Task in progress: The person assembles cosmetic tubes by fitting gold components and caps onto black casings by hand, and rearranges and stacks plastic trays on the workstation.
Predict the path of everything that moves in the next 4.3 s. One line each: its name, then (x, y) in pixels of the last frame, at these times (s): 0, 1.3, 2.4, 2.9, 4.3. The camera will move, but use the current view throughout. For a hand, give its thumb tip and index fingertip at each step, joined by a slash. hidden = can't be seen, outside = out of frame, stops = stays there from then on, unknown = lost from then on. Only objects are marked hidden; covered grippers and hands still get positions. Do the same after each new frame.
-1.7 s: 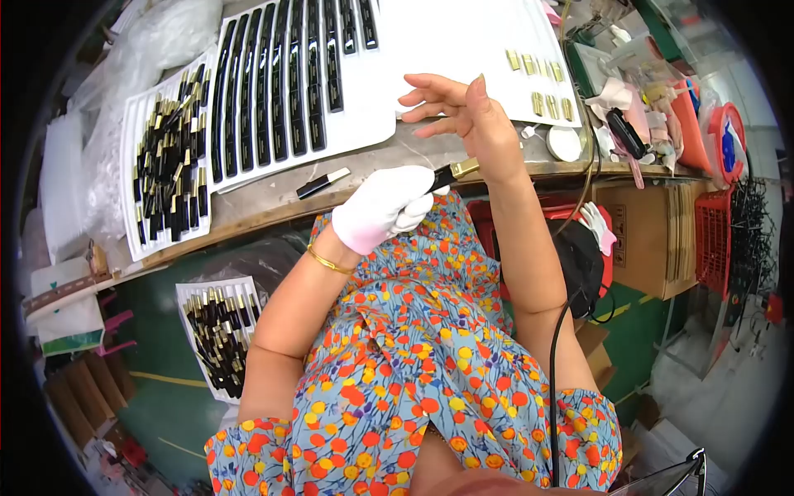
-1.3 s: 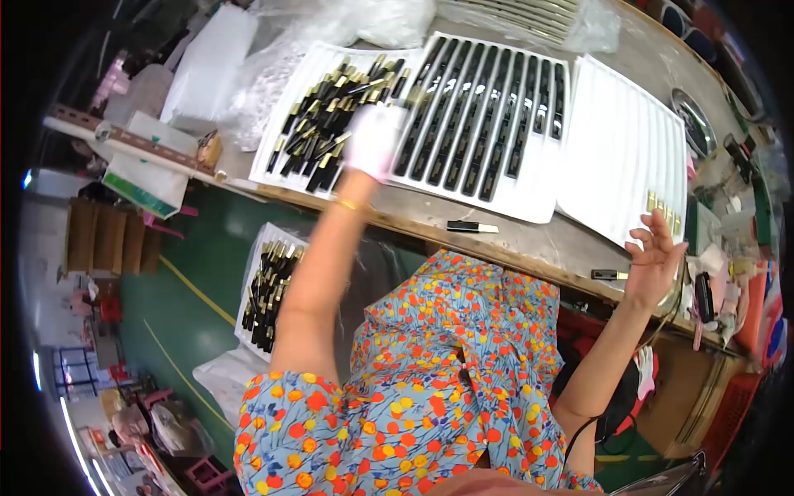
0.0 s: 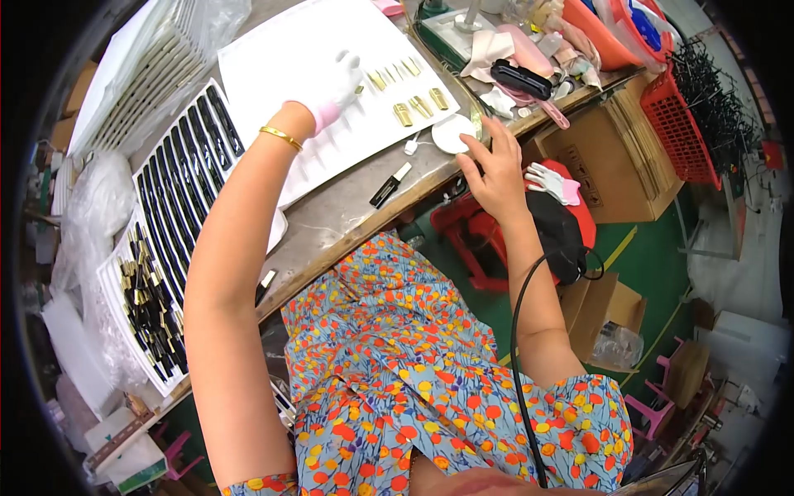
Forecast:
gold and white tube insert: (355, 86) (280, 222) (282, 222) (315, 289) (314, 218)
black tube casing: (237, 209) (237, 209) (237, 209) (237, 209) (312, 236)
left hand: (350, 81)/(348, 74) (269, 200)/(277, 186) (271, 207)/(280, 191) (306, 258)/(325, 253) (292, 245)/(304, 222)
right hand: (464, 157)/(471, 138) (308, 274)/(283, 247) (292, 276)/(283, 234) (303, 164)/(264, 212) (374, 96)/(312, 120)

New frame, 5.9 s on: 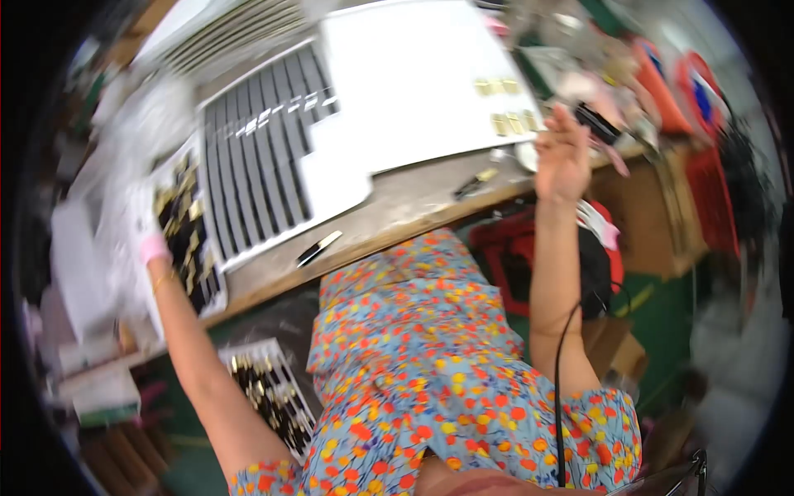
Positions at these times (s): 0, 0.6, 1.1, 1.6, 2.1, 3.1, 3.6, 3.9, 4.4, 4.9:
gold and white tube insert: (500, 123) (500, 123) (500, 123) (493, 123) (425, 144) (399, 166) (416, 179) (427, 233) (453, 215) (452, 202)
left hand: (159, 210)/(153, 206) (492, 121)/(502, 117) (490, 116)/(495, 111) (498, 116)/(496, 106) (417, 137)/(431, 129) (386, 160)/(395, 149) (397, 179)/(416, 177) (424, 220)/(431, 226) (305, 141)/(297, 144) (314, 138)/(299, 135)
right hand: (587, 131)/(559, 109) (600, 158)/(579, 150) (535, 168)/(535, 156) (534, 163)/(534, 158) (534, 166)/(489, 150) (451, 219)/(401, 187) (464, 173)/(425, 140) (463, 117)/(401, 138) (513, 122)/(458, 126) (513, 118)/(463, 119)

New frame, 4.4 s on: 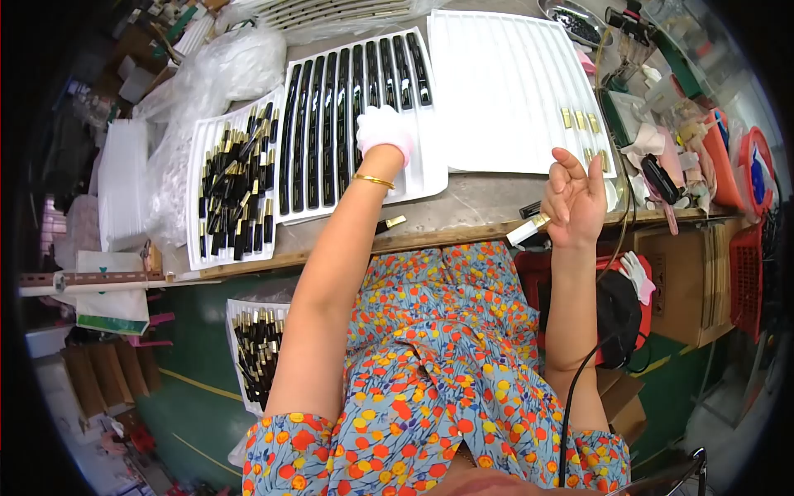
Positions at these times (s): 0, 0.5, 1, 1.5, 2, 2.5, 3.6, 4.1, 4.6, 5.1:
gold and white tube insert: (528, 228) (531, 217) (518, 187) (506, 194) (330, 146) hidden hidden hidden hidden hidden
gold and white tube insert: (589, 156) (589, 156) (589, 156) (589, 156) (589, 156) (589, 156) (524, 158) (471, 171) (474, 173) (477, 178)
black tube casing: (391, 105) (402, 117) (485, 203) (485, 206) (312, 167) hidden hidden hidden hidden hidden
left hand: (397, 123)/(387, 124) (407, 122)/(392, 116) (476, 201)/(476, 217) (480, 207)/(484, 213) (335, 185)/(327, 174) (311, 107)/(304, 93) (524, 150)/(533, 153) (456, 158)/(469, 152) (460, 160)/(475, 157) (469, 178)/(476, 152)
right hand: (600, 159)/(554, 149) (600, 156)/(559, 145) (597, 121)/(547, 113) (586, 136)/(521, 128) (589, 145)/(527, 106) (687, 206)/(666, 169) (615, 190)/(592, 170) (491, 220)/(472, 186) (569, 195)/(484, 185) (484, 222)/(476, 186)

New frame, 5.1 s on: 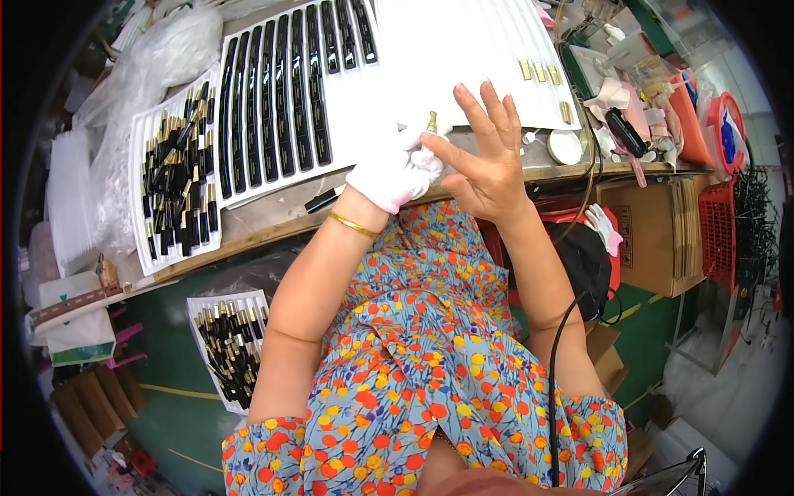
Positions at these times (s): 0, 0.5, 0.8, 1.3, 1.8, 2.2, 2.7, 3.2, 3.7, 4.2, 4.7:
gold and white tube insert: (431, 133) (429, 133) (428, 132) (463, 185) (511, 202) (481, 178) (472, 177) (456, 171) (464, 168) (452, 161) (427, 176)
black tube casing: (323, 148) (323, 148) (323, 148) (323, 148) (323, 148) (323, 148) (323, 148) (331, 143) (419, 183) (415, 181) (409, 186)
left hand: (422, 133)/(428, 105) (409, 116)/(424, 111) (401, 118)/(428, 109) (460, 159)/(456, 171) (308, 139)/(307, 140) (300, 152)/(298, 154) (336, 150)/(314, 143) (332, 153)/(326, 137) (413, 191)/(419, 180) (411, 191)/(418, 182) (409, 190)/(417, 189)
right hand: (445, 179)/(431, 140) (454, 185)/(432, 141) (446, 175)/(429, 132) (497, 90)/(447, 94) (563, 99)/(543, 101) (565, 117)/(508, 107) (555, 117)/(501, 110) (538, 102)/(482, 100) (532, 92)/(499, 91) (553, 97)/(487, 93) (497, 108)/(431, 113)

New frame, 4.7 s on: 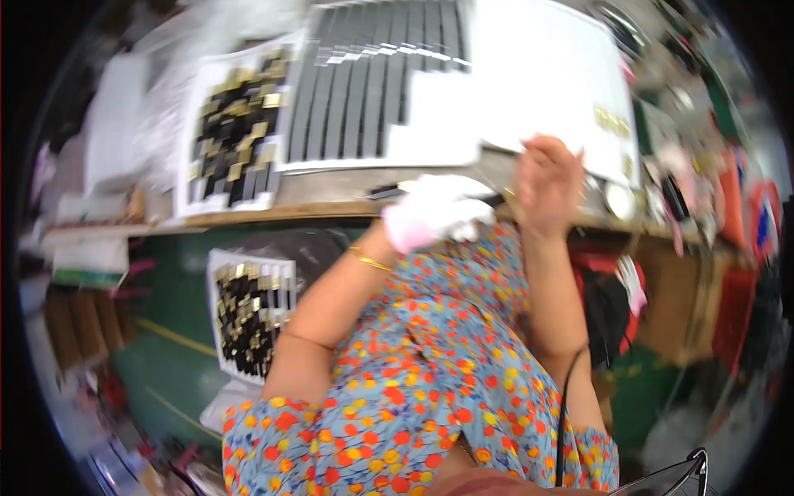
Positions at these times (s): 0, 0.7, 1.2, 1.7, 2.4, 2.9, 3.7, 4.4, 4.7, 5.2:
gold and white tube insert: (504, 197) (249, 86) hidden hidden hidden hidden hidden hidden hidden hidden
gold and white tube insert: (628, 166) (628, 166) (628, 166) (628, 166) (626, 166) (524, 129) (469, 150) (475, 174) (477, 174) (484, 173)
black tube casing: (484, 202) (235, 102) hidden hidden hidden hidden hidden hidden hidden hidden
left hand: (485, 206)/(488, 206) (237, 107)/(224, 108) (321, 50)/(303, 37) (619, 133)/(635, 138) (635, 159)/(635, 155) (534, 117)/(546, 121) (460, 133)/(475, 136) (472, 141)/(484, 158) (474, 145)/(483, 159) (471, 133)/(482, 147)
right hand: (584, 154)/(525, 141) (645, 176)/(613, 133) (684, 226)/(672, 192) (643, 224)/(644, 212) (648, 227)/(650, 216) (611, 201)/(600, 181) (580, 183)/(523, 157) (548, 202)/(490, 161) (511, 217)/(474, 172) (579, 203)/(487, 185)

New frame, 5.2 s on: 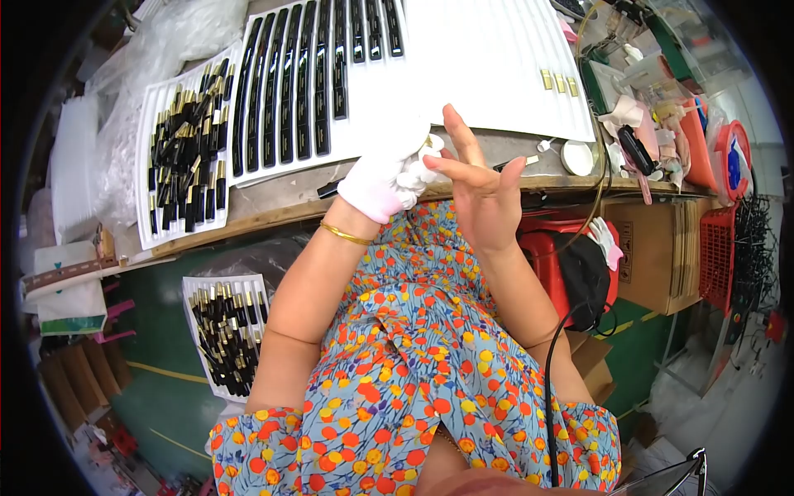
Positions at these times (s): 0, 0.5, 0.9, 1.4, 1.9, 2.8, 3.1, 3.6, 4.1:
gold and white tube insert: (428, 151) (427, 157) (428, 158) (424, 149) (422, 146) (474, 199) (486, 195) (483, 187) (476, 140)
black tube casing: (340, 102) (340, 102) (340, 102) (340, 102) (340, 102) (340, 102) (340, 102) (341, 99) (431, 162)
left hand: (406, 113)/(420, 124) (421, 131)/(434, 149) (419, 134)/(431, 143) (413, 127)/(431, 145) (415, 120)/(427, 133) (371, 113)/(369, 110) (354, 106)/(330, 106) (350, 109)/(342, 104) (423, 154)/(431, 170)
right hand: (526, 162)/(426, 160) (470, 192)/(432, 153) (443, 204)/(429, 148) (476, 185)/(431, 155) (459, 196)/(436, 153) (540, 105)/(489, 114) (550, 119)/(512, 119) (553, 123)/(517, 123) (574, 82)/(525, 74)

